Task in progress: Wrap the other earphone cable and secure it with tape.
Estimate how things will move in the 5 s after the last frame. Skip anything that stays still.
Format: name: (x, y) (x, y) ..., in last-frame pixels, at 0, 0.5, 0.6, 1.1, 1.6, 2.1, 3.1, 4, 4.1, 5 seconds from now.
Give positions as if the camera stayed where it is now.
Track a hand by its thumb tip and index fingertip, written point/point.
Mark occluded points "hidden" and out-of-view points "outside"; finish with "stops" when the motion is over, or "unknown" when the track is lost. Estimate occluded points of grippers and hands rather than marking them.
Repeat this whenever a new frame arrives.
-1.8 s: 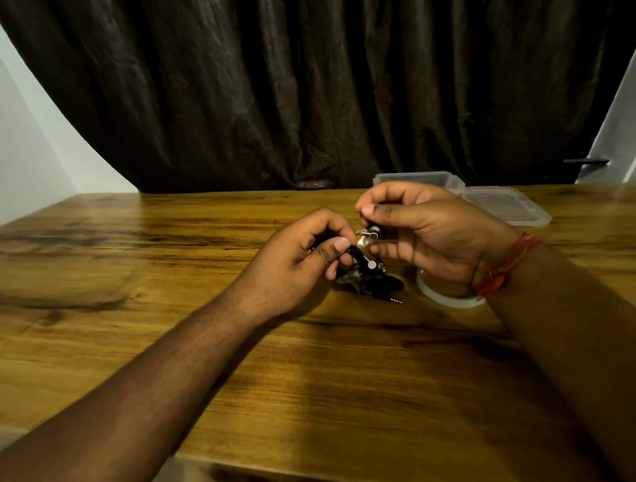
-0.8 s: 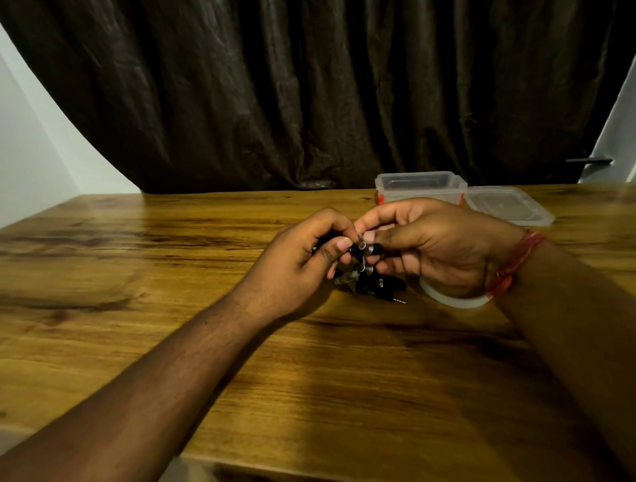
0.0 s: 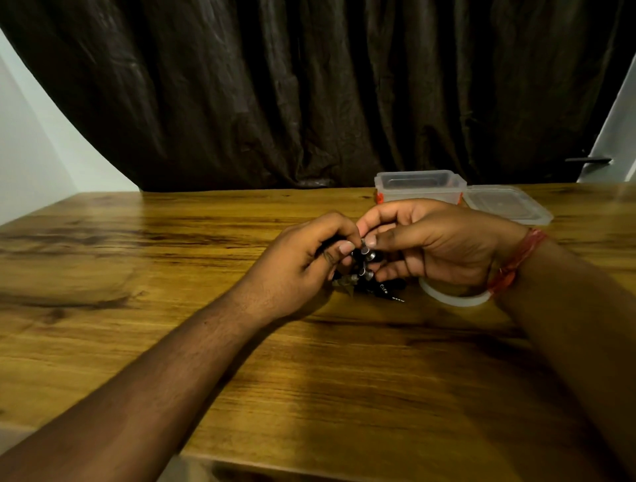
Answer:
black coiled earphones with silver earbuds: (356, 261) (356, 263) (356, 263) (354, 259) (351, 251) (352, 255) (347, 253) (324, 257) (322, 255) (341, 246)
left hand: (352, 241)/(362, 241) (354, 237)/(361, 239) (353, 238)/(361, 239) (352, 237)/(358, 240) (342, 225)/(356, 211) (345, 232)/(360, 233) (345, 230)/(350, 213) (321, 226)/(331, 215) (318, 221)/(328, 207) (334, 216)/(342, 216)
right hand: (369, 247)/(351, 238) (372, 243)/(358, 237) (371, 240)/(360, 237) (368, 218)/(363, 207) (366, 242)/(365, 233) (364, 243)/(350, 248) (358, 220)/(352, 224) (331, 237)/(332, 232) (330, 233)/(330, 230) (348, 227)/(350, 214)

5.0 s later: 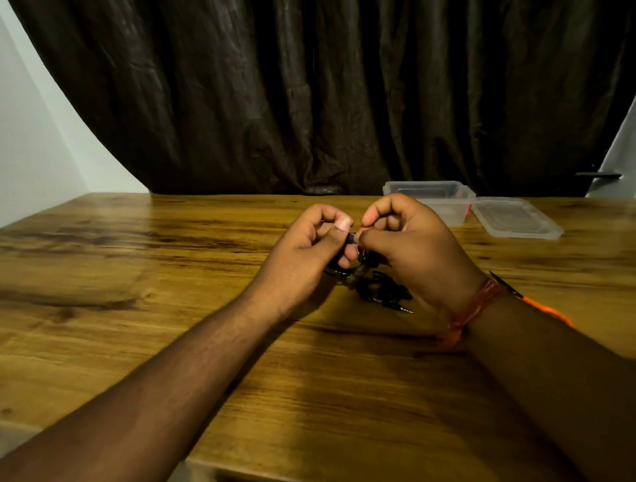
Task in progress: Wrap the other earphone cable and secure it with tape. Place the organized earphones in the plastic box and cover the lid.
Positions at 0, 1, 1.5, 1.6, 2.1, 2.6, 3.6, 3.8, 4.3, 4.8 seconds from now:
black coiled earphones with silver earbuds: (352, 255) (332, 260) (308, 281) (306, 282) (305, 284) (311, 282) (311, 282) (311, 282) (311, 282) (295, 275)
left hand: (345, 225)/(353, 225) (323, 235)/(324, 233) (310, 255)/(318, 259) (309, 258)/(318, 261) (313, 258)/(323, 261) (288, 223)/(293, 218) (348, 381)/(286, 262) (356, 353)/(287, 250) (298, 284)/(257, 239) (284, 292)/(265, 281)
right hand: (358, 236)/(361, 223) (338, 249)/(333, 240) (306, 292)/(302, 267) (306, 292)/(303, 266) (319, 290)/(304, 271) (390, 223)/(381, 206) (426, 373)/(481, 248) (409, 354)/(465, 243) (304, 288)/(340, 233) (285, 262)/(308, 240)

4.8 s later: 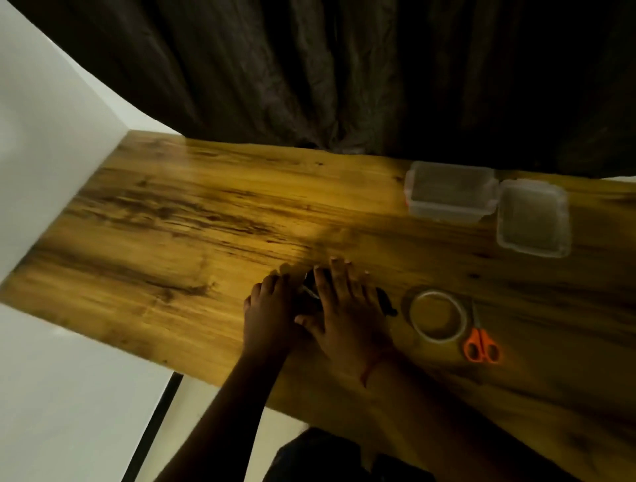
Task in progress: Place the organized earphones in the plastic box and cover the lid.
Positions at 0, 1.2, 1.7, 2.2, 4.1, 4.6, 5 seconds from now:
black coiled earphones with silver earbuds: (312, 284) (396, 193) (428, 192) (396, 205) hidden hidden hidden
black coiled earphones with protruding plug: (385, 303) (385, 303) (385, 303) (385, 303) (423, 206) (419, 206) (419, 203)
clear plastic box with orange clips: (451, 192) (451, 192) (442, 198) (415, 202) (422, 200) stops
left hand: (302, 307)/(290, 284) (389, 192)/(394, 190) (421, 182)/(405, 178) (397, 188)/(376, 184) (417, 189)/(421, 194) unknown
right hand: (299, 314)/(321, 270) (412, 182)/(412, 174) (439, 189)/(443, 183) (410, 194)/(414, 196) (431, 199)/(434, 196) (422, 197)/(425, 197) (423, 192)/(421, 193)

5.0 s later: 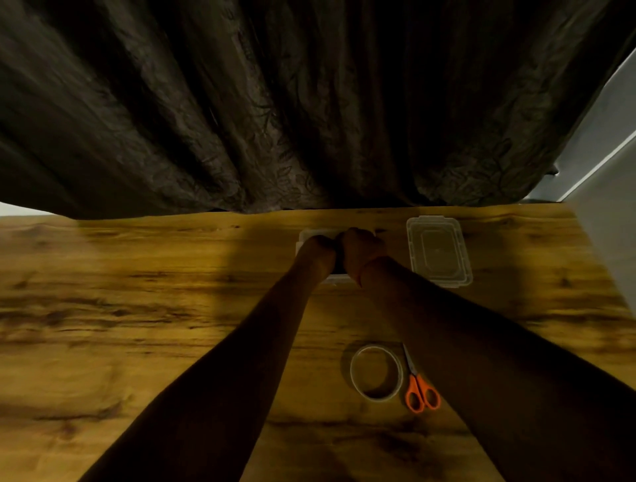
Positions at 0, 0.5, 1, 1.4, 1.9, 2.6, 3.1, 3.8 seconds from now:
black coiled earphones with protruding plug: (339, 256) (352, 257) stops
clear plastic lid: (438, 250) (438, 250) (438, 250) (440, 265) (371, 242) (338, 250) stops
left hand: (328, 250)/(331, 247) (329, 239)/(337, 235) (422, 299)/(430, 299) (405, 281)/(409, 279) (344, 247)/(347, 245) (307, 269)/(298, 266) (307, 267)/(300, 267) (310, 264)/(291, 253)
right hand: (340, 245)/(340, 244) (440, 228)/(442, 228) (467, 271)/(479, 262) (485, 273)/(481, 266) (407, 286)/(395, 278) (369, 272)/(376, 242) (363, 273)/(374, 242) (373, 274)/(371, 247)

